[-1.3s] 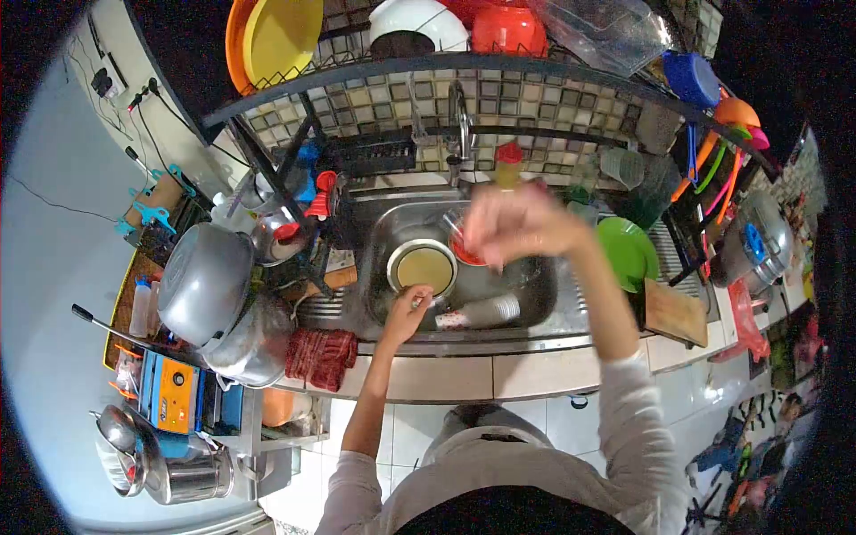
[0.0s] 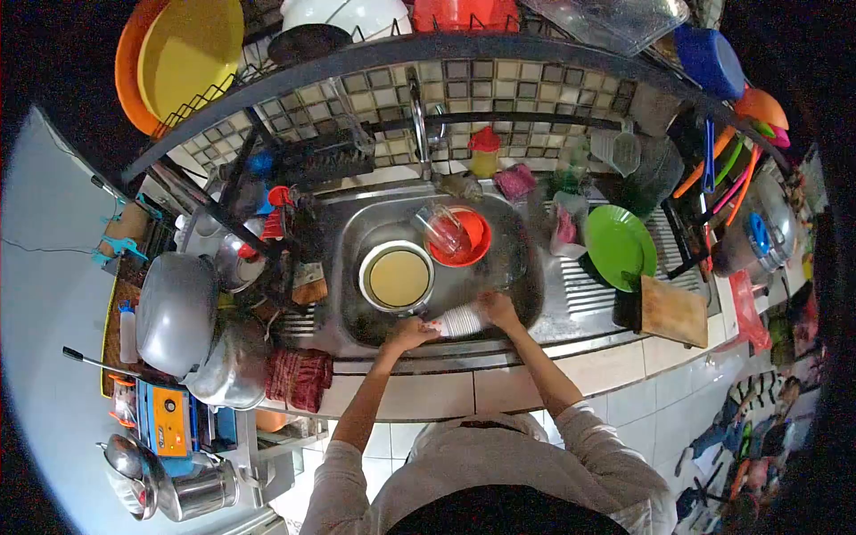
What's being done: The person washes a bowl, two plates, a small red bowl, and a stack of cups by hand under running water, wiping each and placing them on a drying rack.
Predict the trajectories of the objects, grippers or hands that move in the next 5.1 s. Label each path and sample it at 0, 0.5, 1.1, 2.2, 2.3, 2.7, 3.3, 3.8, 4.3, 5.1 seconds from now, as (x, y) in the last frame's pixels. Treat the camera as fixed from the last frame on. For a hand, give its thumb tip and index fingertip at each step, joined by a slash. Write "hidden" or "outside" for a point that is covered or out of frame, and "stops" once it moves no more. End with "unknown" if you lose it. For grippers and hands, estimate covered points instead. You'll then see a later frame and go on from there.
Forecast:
stack of white paper cups with red pattern: (457, 321) (475, 284) (595, 282) (614, 282) stops
metal cutlery: hidden hidden hidden hidden hidden (475, 299) (454, 313) (446, 324) stops
left hand: (437, 337)/(423, 335) (460, 284)/(446, 253) (598, 285)/(605, 254) (414, 320)/(416, 318) (413, 326)/(414, 320) (441, 319)/(438, 301) (442, 316)/(436, 313) (438, 330)/(430, 326) stops
right hand: (478, 301)/(478, 298) (511, 281)/(504, 278) (572, 295)/(603, 272) (517, 271)/(519, 265) (520, 277)/(522, 274) (483, 302)/(485, 296) (474, 285)/(472, 276) (479, 282)/(477, 264) (473, 283)/(474, 277) (476, 280)/(479, 279)

